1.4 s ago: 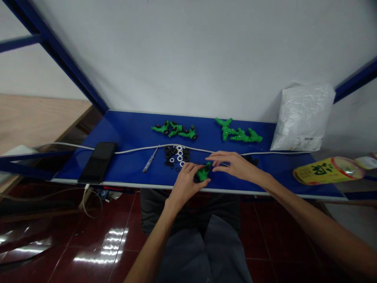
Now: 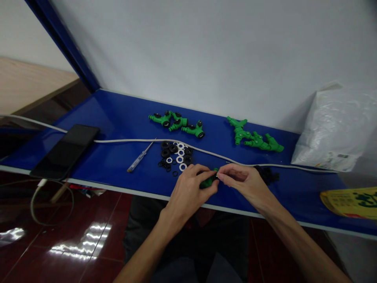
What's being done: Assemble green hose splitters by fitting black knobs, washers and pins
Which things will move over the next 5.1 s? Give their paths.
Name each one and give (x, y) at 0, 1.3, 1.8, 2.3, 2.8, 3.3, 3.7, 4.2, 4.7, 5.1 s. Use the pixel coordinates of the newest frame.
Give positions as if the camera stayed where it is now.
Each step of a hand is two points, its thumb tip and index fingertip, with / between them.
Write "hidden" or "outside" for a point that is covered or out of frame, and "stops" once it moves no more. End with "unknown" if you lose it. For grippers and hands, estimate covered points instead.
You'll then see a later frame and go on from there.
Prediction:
red-handled screwdriver: hidden hidden hidden hidden hidden hidden hidden (243, 179) (252, 179) (244, 177)
right hand: (215, 176)/(216, 175) (220, 179)/(210, 176) (225, 185)/(210, 175) (227, 180)/(209, 177) (225, 177)/(211, 174) (219, 177)/(213, 175) (218, 183)/(209, 175) (256, 190)/(254, 178) (261, 187)/(258, 178) (254, 182)/(246, 175)

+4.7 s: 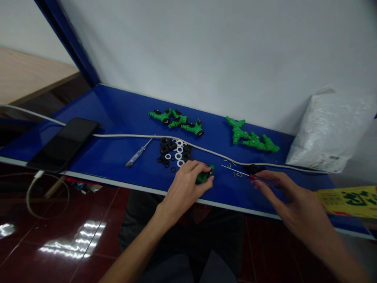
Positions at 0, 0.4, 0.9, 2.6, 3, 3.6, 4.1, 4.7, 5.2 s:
red-handled screwdriver: (248, 176) (241, 173) (240, 175) (234, 168) (222, 160) hidden hidden hidden hidden
right hand: (257, 184)/(254, 176) (250, 178)/(243, 172) (250, 181)/(242, 173) (252, 171)/(233, 169) (227, 164)/(221, 163) (223, 167)/(213, 161) (236, 171)/(207, 163) (237, 174)/(214, 167) (227, 172)/(212, 164)

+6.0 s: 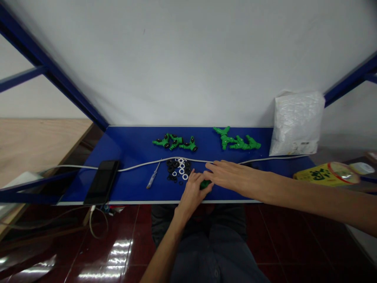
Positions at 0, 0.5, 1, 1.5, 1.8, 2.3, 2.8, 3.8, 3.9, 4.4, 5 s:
green Y-shaped hose splitter: (205, 184) (205, 184) (207, 183) (210, 181) (210, 179) (207, 178) (207, 178) (203, 182) stops
red-handled screwdriver: hidden hidden (230, 159) (253, 175) (260, 183) (242, 187) (233, 189) (217, 175) (212, 176) (208, 180) (209, 180)
small black knob: hidden hidden hidden hidden hidden (227, 181) (219, 184) hidden hidden hidden hidden
left hand: (211, 184)/(212, 180) (213, 186)/(212, 180) (215, 184)/(214, 179) (212, 177)/(220, 176) (208, 180)/(211, 175) (218, 188)/(218, 177) (220, 189)/(221, 182) (213, 194)/(196, 170) (211, 193)/(196, 168) (206, 190)/(200, 172) (206, 189)/(201, 174)
right hand: (224, 180)/(205, 177) (218, 178)/(211, 181) (235, 166)/(232, 168) (244, 176)/(248, 174) (246, 178)/(249, 176) (230, 181)/(227, 181) (226, 183)/(222, 189) (205, 177)/(206, 175) (203, 177)/(203, 177) (202, 180)/(201, 181) (203, 181)/(202, 177)

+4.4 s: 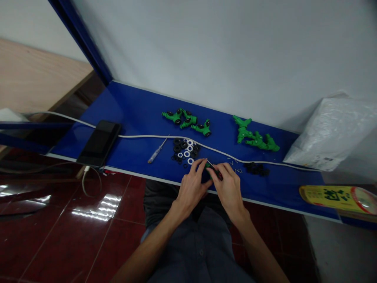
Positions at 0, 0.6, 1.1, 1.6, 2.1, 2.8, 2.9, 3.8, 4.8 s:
red-handled screwdriver: (216, 171) (216, 171) (241, 171) (230, 158) (232, 159) (226, 152) (226, 153) (223, 167) hidden
left hand: (209, 179)/(208, 160) (209, 178)/(208, 162) (211, 181)/(209, 162) (206, 181)/(204, 163) (205, 180)/(203, 162) (206, 179)/(203, 161) (207, 179)/(204, 160) (207, 170)/(211, 163) (208, 172)/(213, 164)
right hand: (210, 169)/(208, 169) (209, 170)/(209, 165) (234, 168)/(230, 166) (226, 157)/(222, 156) (228, 157)/(225, 155) (226, 155)/(222, 157) (225, 156)/(222, 158) (212, 166)/(209, 166) (214, 177)/(206, 169)

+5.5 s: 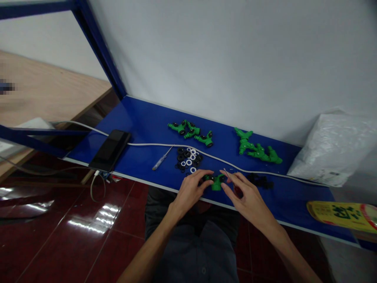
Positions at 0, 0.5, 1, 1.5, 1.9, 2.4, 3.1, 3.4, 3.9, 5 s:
red-handled screwdriver: (232, 182) (241, 179) (237, 180) (233, 178) hidden hidden hidden hidden hidden hidden
right hand: (223, 184)/(220, 171) (243, 185)/(235, 178) (241, 183)/(230, 180) (241, 184)/(227, 183) (227, 183)/(212, 176) (224, 173)/(219, 175) (225, 177)/(213, 171) (222, 171)/(217, 171) (229, 179)/(215, 171) (228, 179)/(216, 173)

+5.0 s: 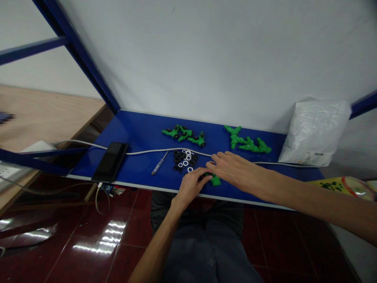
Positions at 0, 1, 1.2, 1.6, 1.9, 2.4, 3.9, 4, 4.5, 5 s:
green Y-shaped hose splitter: (215, 180) (216, 178) (216, 178) (215, 177) (215, 177) (210, 175) (204, 180) (204, 180) (202, 181) (201, 182)
red-handled screwdriver: hidden (229, 161) (241, 175) (240, 181) stops
small black knob: hidden hidden hidden (213, 174) (213, 174) hidden hidden hidden hidden (199, 182)
left hand: (211, 177)/(214, 172) (212, 176)/(215, 173) (210, 173)/(214, 173) (189, 168)/(188, 167) (187, 176)/(188, 172) (190, 175)/(188, 175) (203, 178)/(204, 182) (203, 177)/(204, 183) (200, 178)/(197, 188) (195, 182)/(195, 181)
right hand: (222, 172)/(211, 169) (229, 163)/(234, 167) (241, 173)/(242, 176) (241, 182)/(238, 180) (236, 184)/(236, 176) (206, 178)/(206, 171) (207, 181)/(198, 178) (206, 181)/(197, 178) (203, 185)/(194, 180) (204, 188)/(202, 172)

